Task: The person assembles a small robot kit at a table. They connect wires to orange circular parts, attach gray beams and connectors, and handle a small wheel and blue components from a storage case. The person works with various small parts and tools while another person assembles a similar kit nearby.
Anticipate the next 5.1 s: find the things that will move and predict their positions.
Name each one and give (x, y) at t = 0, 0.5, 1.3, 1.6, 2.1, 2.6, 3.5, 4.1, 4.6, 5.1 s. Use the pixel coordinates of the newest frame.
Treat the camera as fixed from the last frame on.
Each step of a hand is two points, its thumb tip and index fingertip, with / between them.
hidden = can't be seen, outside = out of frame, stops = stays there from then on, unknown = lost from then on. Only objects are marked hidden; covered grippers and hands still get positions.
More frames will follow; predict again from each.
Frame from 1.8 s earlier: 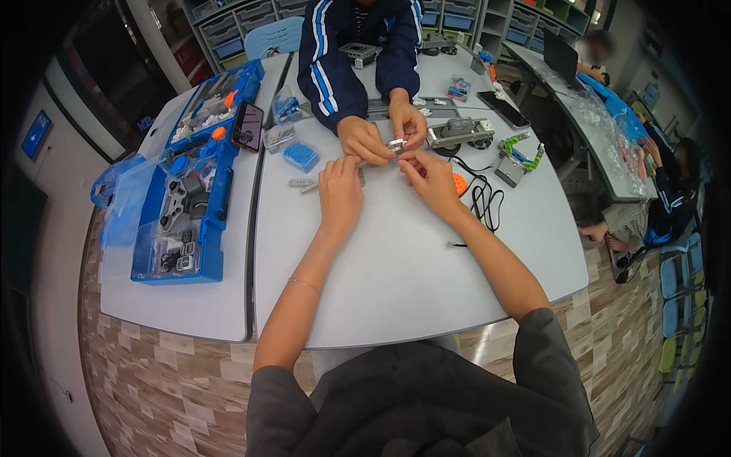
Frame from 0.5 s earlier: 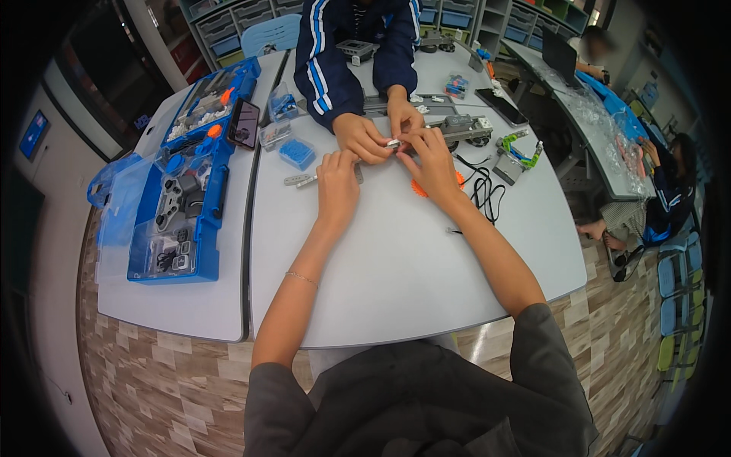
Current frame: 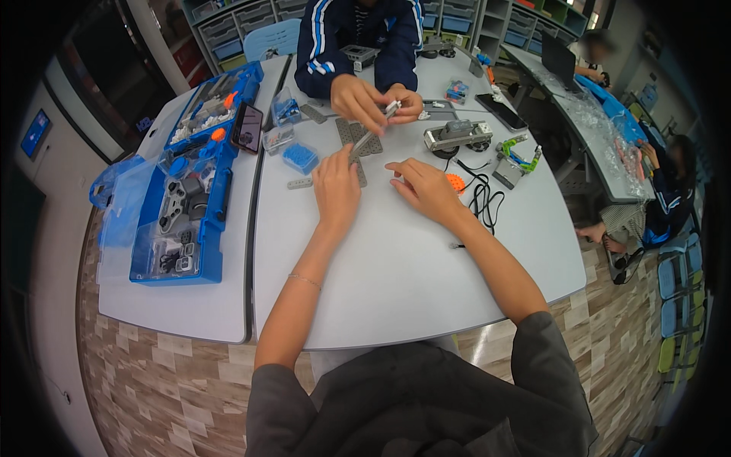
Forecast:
left hand: (353, 165)/(351, 148) (362, 179)/(359, 167) (377, 192)/(378, 183) stops

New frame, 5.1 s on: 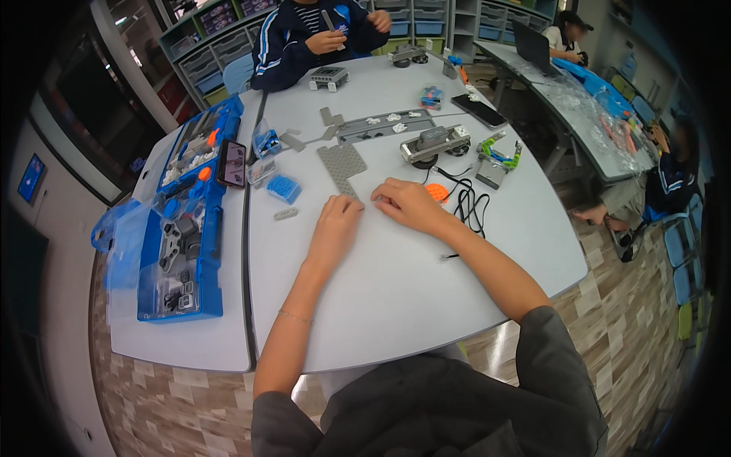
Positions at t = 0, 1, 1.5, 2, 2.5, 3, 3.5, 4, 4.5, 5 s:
short gray beam: (287, 215) (295, 214) (299, 213) (310, 203) (334, 188) (336, 184) (337, 184) (336, 184) (339, 190) (339, 193)
thin metal shaft: hidden hidden hidden hidden hidden hidden hidden (344, 168) (344, 188) (346, 191)
left hand: (360, 216)/(361, 209) (300, 216)/(289, 206) (295, 221)/(290, 213) (315, 209)/(307, 200) (342, 192)/(336, 187) (346, 189)/(340, 185) (347, 188)/(341, 185) (340, 189)/(342, 183) (344, 193)/(345, 188) (343, 198)/(337, 188)
right hand: (380, 205)/(378, 200) (382, 204)/(379, 199) (382, 204)/(379, 198) (358, 185)/(359, 180) (356, 126)/(358, 125) (367, 129)/(367, 127) (364, 136)/(362, 135) (351, 171)/(349, 168) (352, 193)/(357, 195) (353, 193)/(356, 197)

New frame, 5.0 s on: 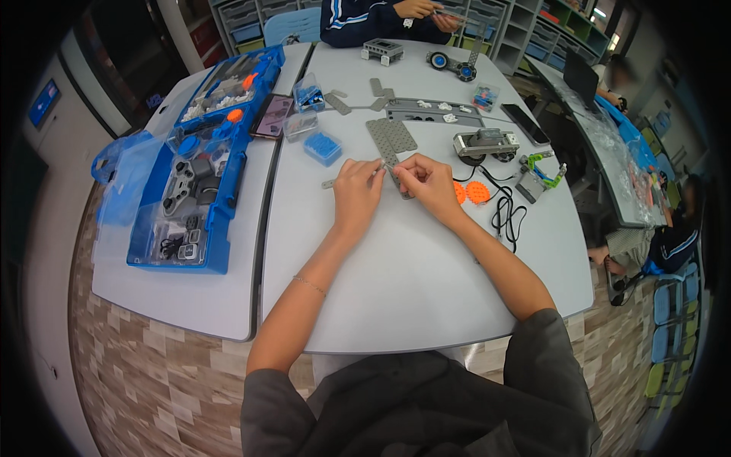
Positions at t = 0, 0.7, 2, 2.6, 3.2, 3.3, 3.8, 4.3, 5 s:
left hand: (384, 173)/(380, 161) (389, 175)/(384, 169) (391, 166)/(383, 164) (391, 166)/(384, 163) (388, 168)/(383, 164) (386, 168)/(383, 164) (389, 175)/(394, 165) (387, 175)/(394, 167) (383, 172)/(387, 168)
right hand: (397, 170)/(398, 175) (403, 156)/(395, 158) (399, 116)/(400, 116) (397, 117)/(399, 115) (391, 113)/(395, 110) (393, 123)/(395, 119) (402, 158)/(397, 154) (403, 159)/(397, 153) (393, 172)/(389, 159)

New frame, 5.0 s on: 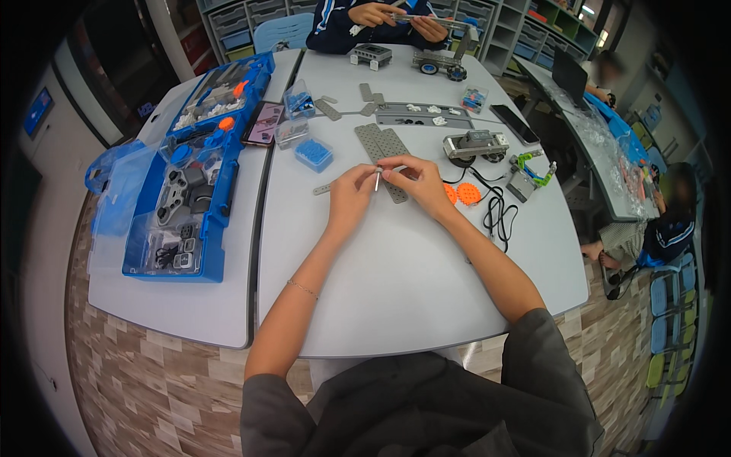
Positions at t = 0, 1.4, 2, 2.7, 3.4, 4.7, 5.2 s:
thin metal shaft: (385, 169) hidden hidden (371, 162) stops
wheel with white hub and dark tire: (201, 201) (201, 201) (201, 201) (199, 194) (197, 187) (359, 180) (350, 172)
left hand: (375, 177)/(378, 173) (377, 173)/(379, 168) (379, 172)/(377, 165) (225, 171)/(208, 174) (208, 202)/(189, 210) (371, 194)/(358, 163) (338, 164)/(349, 154)

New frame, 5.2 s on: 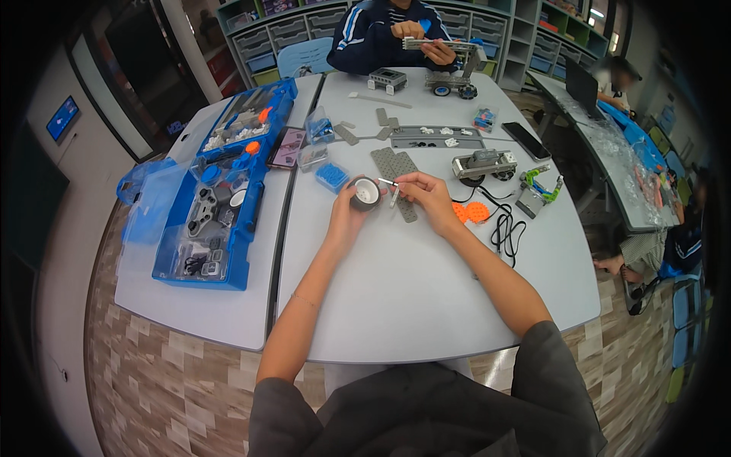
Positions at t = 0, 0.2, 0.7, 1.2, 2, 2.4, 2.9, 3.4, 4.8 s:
short gray beam: (395, 197) (390, 205) (383, 214) (390, 206) hidden hidden (403, 196) stops
thin metal shaft: (386, 182) (383, 192) (381, 199) hidden hidden hidden hidden (392, 189) hidden
wheel with white hub and dark tire: (364, 193) (365, 194) (371, 198) (380, 195) (396, 191) (390, 188) (389, 189) (384, 193) (380, 191)
left hand: (355, 186)/(366, 176) (355, 188)/(367, 177) (366, 195)/(377, 176) (366, 188)/(370, 176) (392, 202)/(386, 183) (391, 200)/(376, 175) (373, 188)/(380, 177) (366, 191)/(384, 187) (368, 188)/(383, 188)
right hand: (400, 188)/(396, 183) (394, 195)/(390, 190) (388, 204)/(383, 198) (391, 195)/(387, 187) (405, 183)/(402, 179) (407, 180)/(402, 180) (408, 177)/(404, 180) (398, 186)/(400, 187) (403, 187)/(405, 188)

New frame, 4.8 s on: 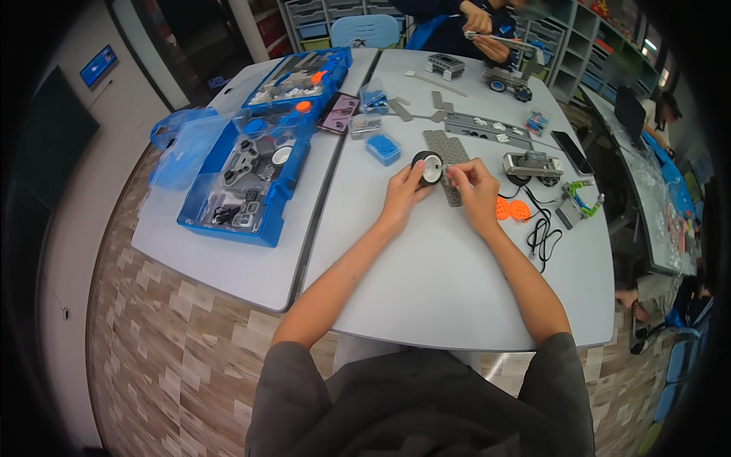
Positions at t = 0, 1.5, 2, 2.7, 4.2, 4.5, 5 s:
short gray beam: (445, 179) (456, 164) (465, 161) (447, 171) (453, 178) stops
wheel with white hub and dark tire: (428, 168) (400, 170) (395, 175) (395, 175) (394, 169) (409, 215) (406, 219)
tiny black shaft collar: (437, 167) (481, 231) hidden hidden hidden hidden hidden
left hand: (419, 162)/(432, 166) (409, 167)/(400, 149) (495, 240)/(495, 235) (441, 118)/(445, 116) (406, 182)/(395, 153) (420, 233)/(413, 197) (271, 107)/(270, 110)
right hand: (452, 168)/(453, 169) (465, 155)/(466, 166) (472, 151)/(472, 162) (453, 162)/(459, 170) (470, 173)/(468, 165) stops

